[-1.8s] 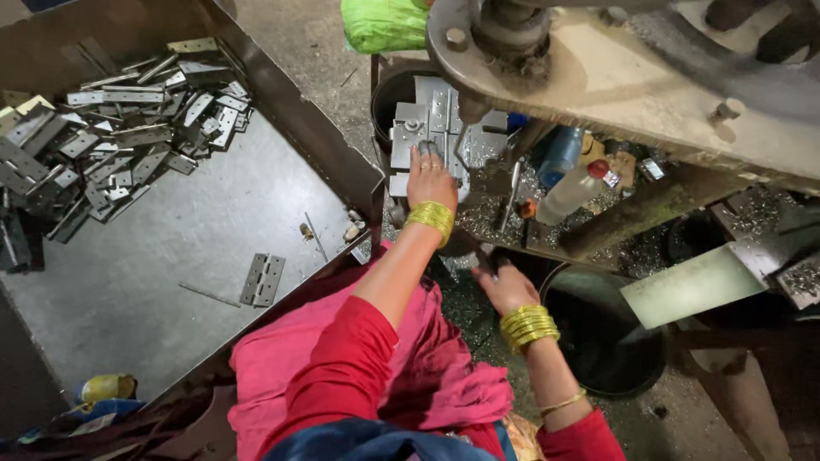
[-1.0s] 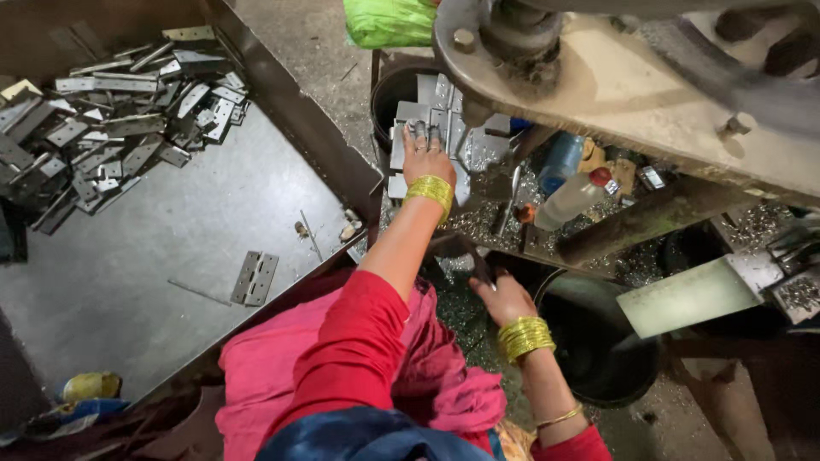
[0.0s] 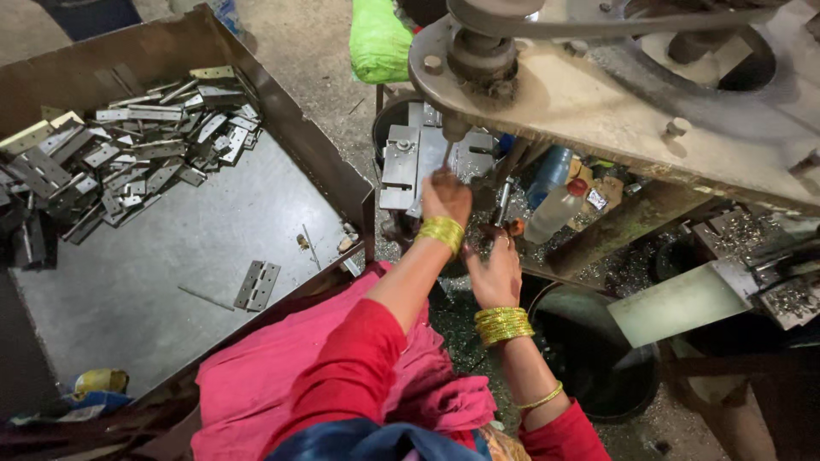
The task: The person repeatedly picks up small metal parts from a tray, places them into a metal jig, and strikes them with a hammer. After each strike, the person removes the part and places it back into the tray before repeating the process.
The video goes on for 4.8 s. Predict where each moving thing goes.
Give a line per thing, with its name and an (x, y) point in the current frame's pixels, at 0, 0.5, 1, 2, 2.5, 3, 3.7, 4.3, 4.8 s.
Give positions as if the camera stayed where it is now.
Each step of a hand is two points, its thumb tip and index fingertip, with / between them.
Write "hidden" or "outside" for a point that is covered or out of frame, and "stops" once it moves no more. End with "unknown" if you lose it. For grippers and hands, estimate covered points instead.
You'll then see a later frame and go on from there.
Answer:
dark metal lever handle: (484, 239) (469, 258) (469, 275) (462, 290) (371, 239) (371, 239) (415, 233) (439, 249) (448, 284)
steel butt hinge: (443, 177) (430, 181) (435, 172) (429, 148) hidden hidden hidden hidden hidden
steel butt hinge: (256, 286) (256, 286) (256, 286) (256, 286) (258, 278) (264, 266) (292, 251) (433, 192) (429, 182)
left hand: (461, 185)/(455, 177) (441, 202)/(428, 198) (443, 200)/(433, 189) (439, 181)/(434, 166) (275, 267)/(253, 262) (282, 257)/(267, 240) (299, 258)/(303, 256) (446, 224)/(434, 212) (433, 209)/(422, 193)
right hand: (468, 247)/(493, 231) (456, 283)/(474, 265) (465, 301)/(481, 301) (464, 312)/(478, 308) (490, 223)/(514, 203) (489, 197)/(499, 188) (472, 249)/(492, 243) (452, 271)/(469, 262) (460, 303)/(480, 295)

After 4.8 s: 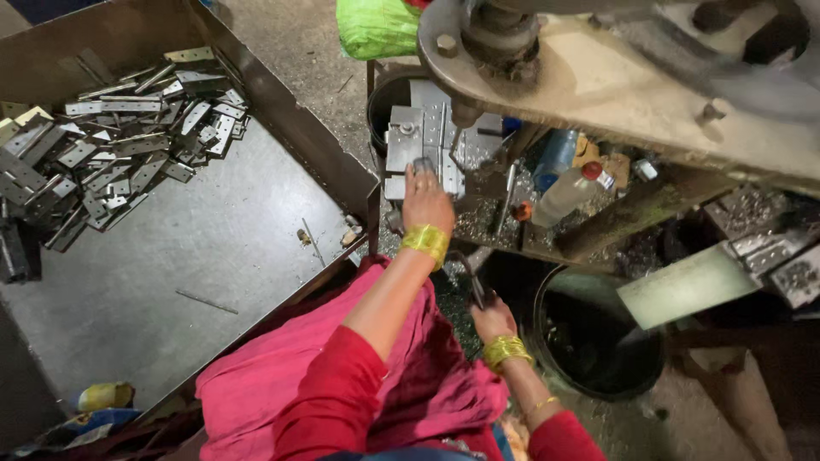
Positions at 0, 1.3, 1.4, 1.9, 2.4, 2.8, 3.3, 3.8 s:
dark metal lever handle: (475, 286) (472, 271) (476, 276) (479, 276) (479, 287) (467, 258) (474, 276) (474, 267)
steel butt hinge: (438, 169) (437, 131) (437, 131) (437, 130) (474, 143) (442, 183) (441, 167) (437, 143)
left hand: (442, 196)/(429, 180) (440, 164)/(435, 153) (442, 164)/(437, 156) (440, 163)/(435, 152) (473, 168)/(473, 155) (445, 204)/(438, 198) (452, 186)/(442, 173) (446, 169)/(437, 160)
right hand: (472, 292)/(491, 282) (472, 293)/(489, 290) (474, 295)/(490, 292) (476, 290)/(495, 286) (478, 265)/(493, 254) (464, 265)/(486, 250) (473, 290)/(488, 287) (473, 287)/(490, 286)

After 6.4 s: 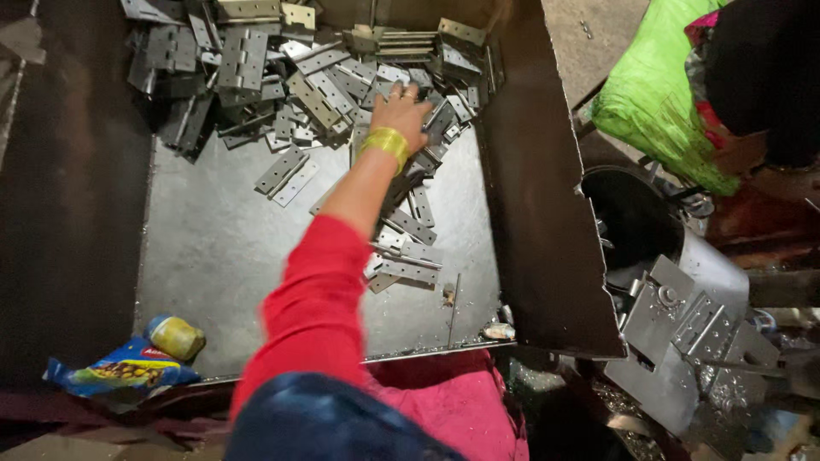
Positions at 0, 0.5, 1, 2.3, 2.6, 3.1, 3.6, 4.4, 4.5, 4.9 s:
dark metal lever handle: hidden hidden hidden outside outside outside outside outside (577, 457) (579, 459)
bunch of steel hinges: (407, 237) (358, 293) (357, 300) stops
steel butt hinge: hidden hidden hidden (361, 239) (492, 343) (559, 429) (638, 357) (654, 323) (652, 316) (662, 302)
left hand: (422, 148)/(423, 121) (375, 252)/(374, 225) (388, 203)/(369, 184) (359, 238)/(361, 229) (473, 351)/(481, 324) (543, 432)/(555, 392) (628, 389)/(626, 354) (644, 363)/(635, 330) (639, 361)/(636, 331) (645, 347)/(642, 318)

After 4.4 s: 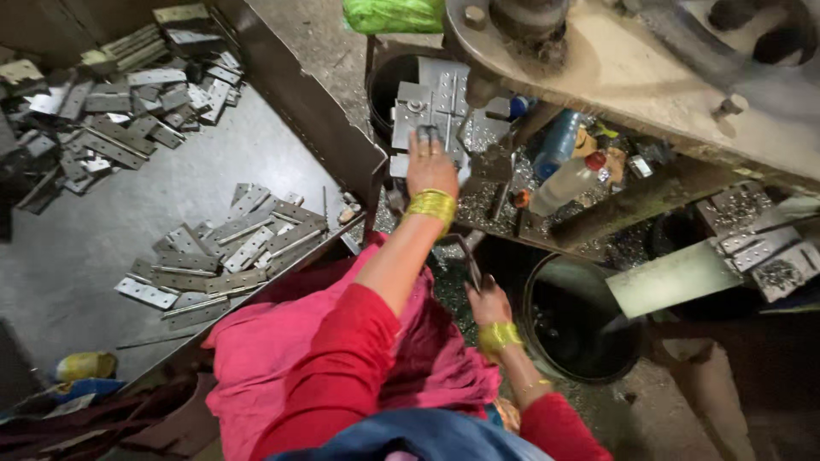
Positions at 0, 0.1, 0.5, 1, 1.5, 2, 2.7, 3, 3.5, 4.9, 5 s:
dark metal lever handle: (473, 269) (473, 262) (474, 262) (473, 268) (478, 228) (468, 228) (471, 269) (472, 269) (479, 255) stops
steel butt hinge: (443, 136) (439, 132) (439, 119) (445, 113) (448, 177) (431, 170) (440, 148) (443, 133) (443, 118) hidden hidden
left hand: (453, 165)/(440, 149) (449, 165)/(442, 150) (447, 154)/(440, 139) (448, 139)/(443, 124) (441, 191)/(445, 185) (425, 190)/(423, 172) (444, 168)/(435, 153) (450, 163)/(439, 153) (449, 153)/(443, 140) (443, 172)/(442, 150) (450, 185)/(440, 164)
right hand: (472, 273)/(484, 269) (472, 277)/(484, 272) (471, 279)/(483, 270) (465, 283)/(483, 278) (479, 221)/(516, 209) (464, 231)/(490, 235) (465, 277)/(478, 271) (468, 271)/(481, 272) (467, 277)/(482, 277) stops

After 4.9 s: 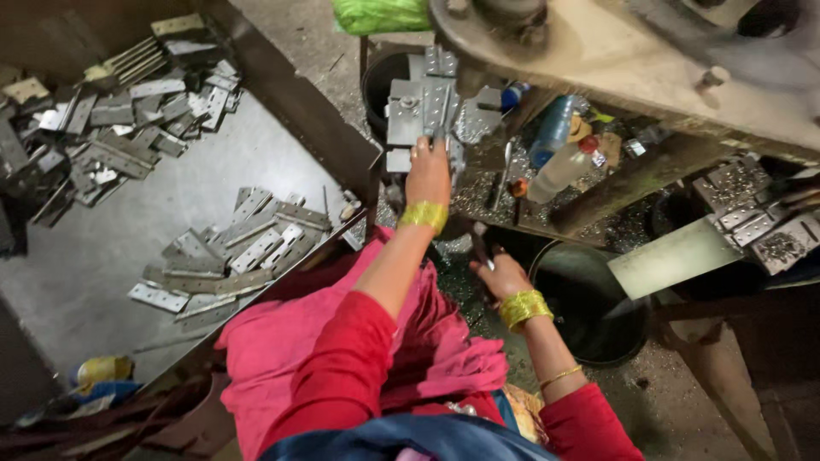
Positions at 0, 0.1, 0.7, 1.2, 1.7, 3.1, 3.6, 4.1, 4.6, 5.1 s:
dark metal lever handle: (482, 246) (478, 251) (473, 259) (482, 243) (476, 261) (476, 264) (476, 254) (483, 241) stops
steel butt hinge: (443, 150) (442, 157) (438, 140) (436, 123) (438, 108) (443, 138) (439, 132) (435, 113) hidden hidden
steel butt hinge: hidden hidden hidden hidden (303, 216) (303, 216) (303, 216) (303, 216) (303, 216) (325, 191)
left hand: (439, 165)/(436, 142) (447, 177)/(436, 157) (443, 163)/(435, 152) (441, 151)/(435, 143) (443, 137)/(436, 124) (448, 162)/(436, 155) (451, 150)/(440, 141) (444, 146)/(435, 134) (352, 216)/(350, 210) (331, 192)/(333, 181)

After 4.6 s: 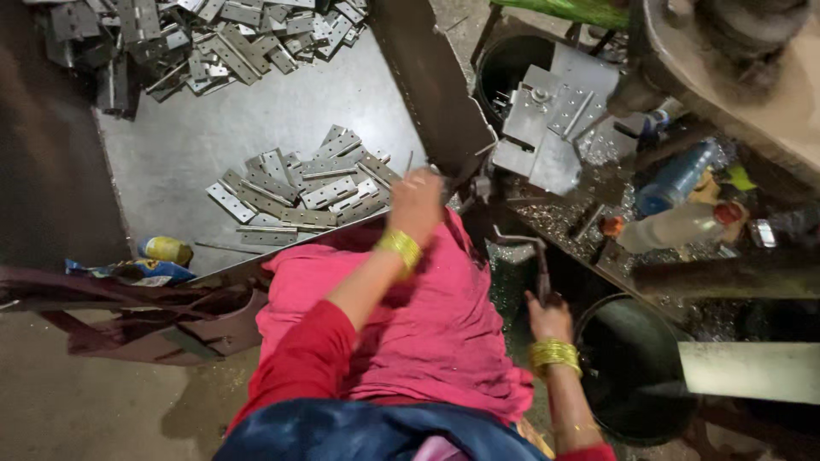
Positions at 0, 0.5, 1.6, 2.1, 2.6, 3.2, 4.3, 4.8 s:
dark metal lever handle: (542, 275) (546, 271) (543, 270) (535, 280) (545, 271) (551, 262) (574, 248) (567, 244)
steel butt hinge: (378, 172) (413, 159) (552, 150) (557, 136) (560, 125) (559, 122) (593, 200) (548, 163)
left hand: (430, 193)/(430, 186) (420, 163)/(425, 152) (556, 172)/(541, 166) (556, 165)/(551, 149) (555, 155)/(553, 139) (551, 153)/(545, 143) (570, 211)/(574, 189) (537, 188)/(537, 176)
right hand: (528, 288)/(548, 292) (531, 286)/(550, 290) (532, 285)/(546, 289) (532, 286)/(548, 276) (533, 288)/(549, 287) (535, 283)/(554, 288) (588, 223)/(598, 209) (588, 228)/(618, 227)

